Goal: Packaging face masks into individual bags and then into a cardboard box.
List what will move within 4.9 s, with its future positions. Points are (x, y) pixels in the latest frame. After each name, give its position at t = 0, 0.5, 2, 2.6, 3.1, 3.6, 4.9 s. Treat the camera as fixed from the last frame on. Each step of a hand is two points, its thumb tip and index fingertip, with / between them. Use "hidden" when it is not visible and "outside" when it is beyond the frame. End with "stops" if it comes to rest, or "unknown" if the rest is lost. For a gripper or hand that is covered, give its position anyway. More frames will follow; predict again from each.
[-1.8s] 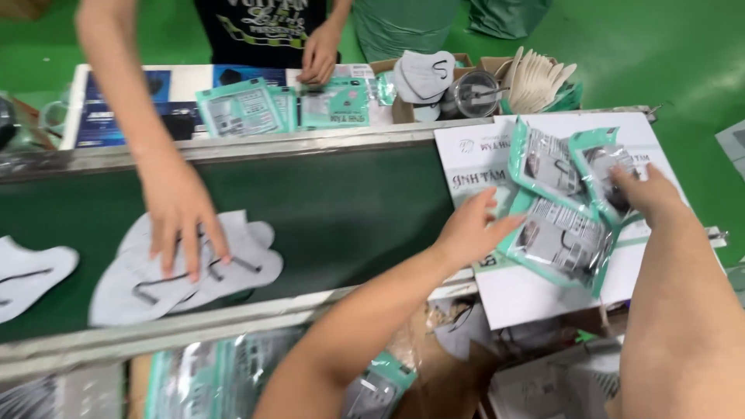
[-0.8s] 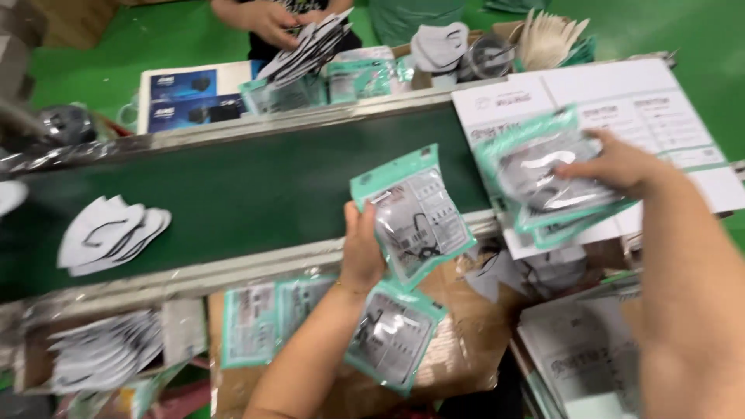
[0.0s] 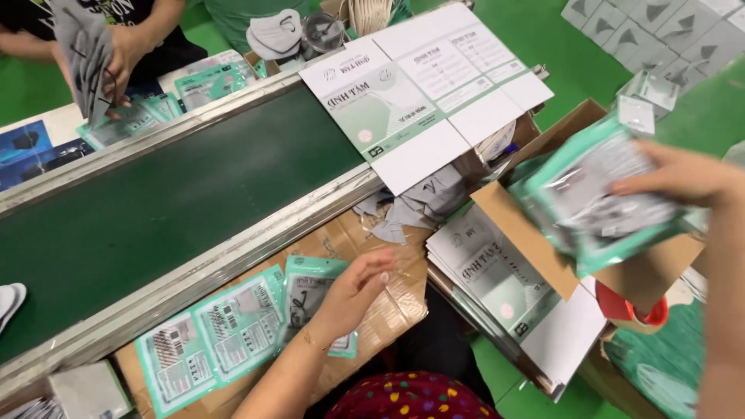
bunch of filled teal mask bags: (600, 196) (553, 193) (551, 182) (551, 182) (551, 182) hidden hidden
filled teal mask bag: (317, 303) (339, 293) (672, 183) (642, 206) hidden hidden hidden
stack of grey face masks: hidden hidden hidden (132, 226) (132, 226) (73, 268) (341, 301)
left hand: (385, 280)/(393, 260) (325, 309)/(314, 296) (611, 227)/(634, 200) (605, 232)/(622, 203) (625, 244)/(644, 215) (164, 258)/(79, 236) (329, 333)/(299, 283)
right hand: (617, 188)/(604, 163) (552, 192)/(569, 154) (675, 238)/(713, 201) (640, 255)/(667, 230) (661, 256)/(679, 235) (418, 323)/(414, 319) (339, 327)/(328, 305)

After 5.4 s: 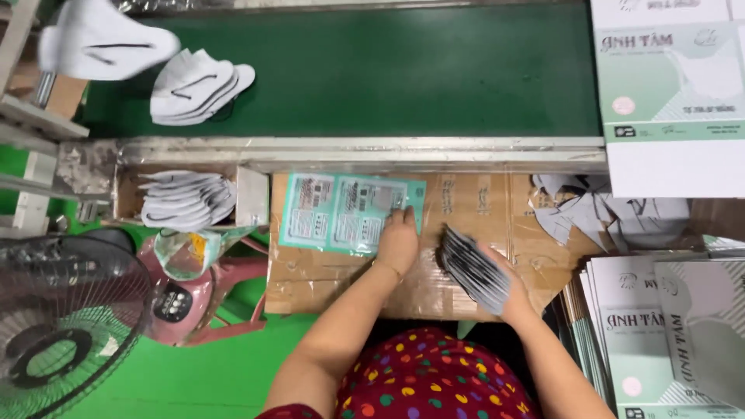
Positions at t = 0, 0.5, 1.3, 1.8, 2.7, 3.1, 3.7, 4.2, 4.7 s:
teal zip bag: (375, 215) (415, 218) (436, 284) (434, 283) (503, 219) stops
teal zip bag: (309, 209) (309, 209) (309, 209) (309, 209) (309, 209) (309, 209) (309, 209) (359, 216) (403, 282)
stack of grey face masks: (475, 269) (485, 242) (432, 290) (432, 288) (502, 222) stops
stack of grey face masks: (200, 88) (200, 88) (200, 88) (200, 88) (437, 247) (456, 258) (419, 270) (423, 245) (439, 253)
left hand: (412, 229)/(410, 207) (434, 240)/(426, 241) (438, 243)/(434, 241) (446, 251)/(439, 251) (416, 222)/(438, 190) (324, 136)/(326, 134) (393, 260)/(400, 227) (382, 233)/(380, 224) (402, 238)/(400, 236)
right hand: (489, 256)/(476, 249) (463, 257)/(465, 241) (458, 282)/(456, 275) (457, 268)/(458, 264) (475, 240)/(505, 202) (456, 271)/(456, 240) (429, 276)/(442, 239) (419, 258)/(419, 244) (436, 272)/(436, 261)

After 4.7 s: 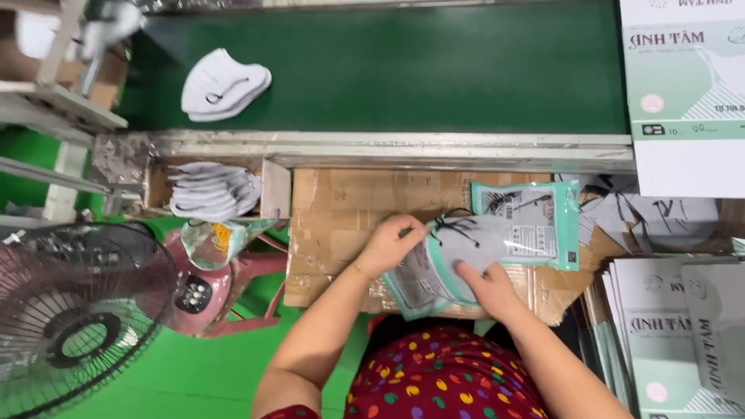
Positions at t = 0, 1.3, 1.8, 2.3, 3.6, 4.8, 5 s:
teal zip bag: (525, 223) (525, 223) (525, 223) (525, 223) (551, 215) hidden hidden
teal zip bag: (425, 277) (463, 279) (473, 279) (530, 244) (513, 237) hidden hidden
stack of grey face masks: (463, 250) (459, 283) (470, 284) (523, 249) (507, 239) hidden hidden
white and green cardboard box: (716, 329) (716, 329) (716, 329) (716, 329) (716, 329) outside outside
left hand: (425, 233)/(423, 232) (470, 258)/(473, 251) (473, 254)/(473, 251) (530, 209)/(527, 202) (498, 217)/(511, 200) outside outside
right hand: (457, 271)/(457, 260) (476, 269)/(473, 261) (489, 265)/(493, 262) (550, 249)/(544, 253) outside outside outside

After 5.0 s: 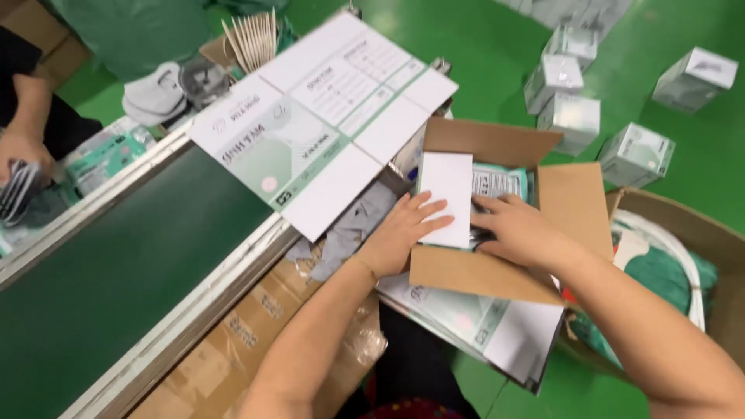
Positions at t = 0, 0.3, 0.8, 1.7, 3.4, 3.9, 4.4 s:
white and green cardboard box: (489, 215) (480, 202) (478, 203) (503, 219) (509, 234) (508, 241) (501, 239)
red tape dispenser: (570, 296) (570, 296) (570, 296) (554, 175) hidden (543, 212) (535, 209)
grey fabric scrap: hidden hidden hidden hidden hidden (492, 259) (469, 232)
left hand: (429, 247)/(441, 212) (441, 239)/(446, 211) (446, 213)/(431, 176) (466, 217)/(457, 179) (341, 271)/(339, 271) (474, 260)/(461, 265) (496, 264)/(452, 170)
right hand: (482, 246)/(470, 214) (547, 227)/(539, 196) (526, 215)/(529, 196) (622, 165)/(577, 154) unknown

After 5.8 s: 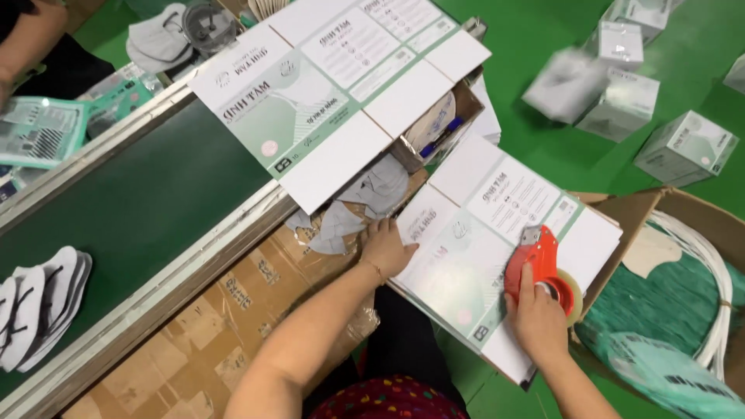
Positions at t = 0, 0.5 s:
red tape dispenser: (540, 274) (696, 214)
flattened printed carton: (489, 244) (614, 268)
left hand: (414, 247)/(390, 220) (548, 392)/(567, 360)
right hand: (507, 302)/(532, 265) (724, 214)/(701, 185)

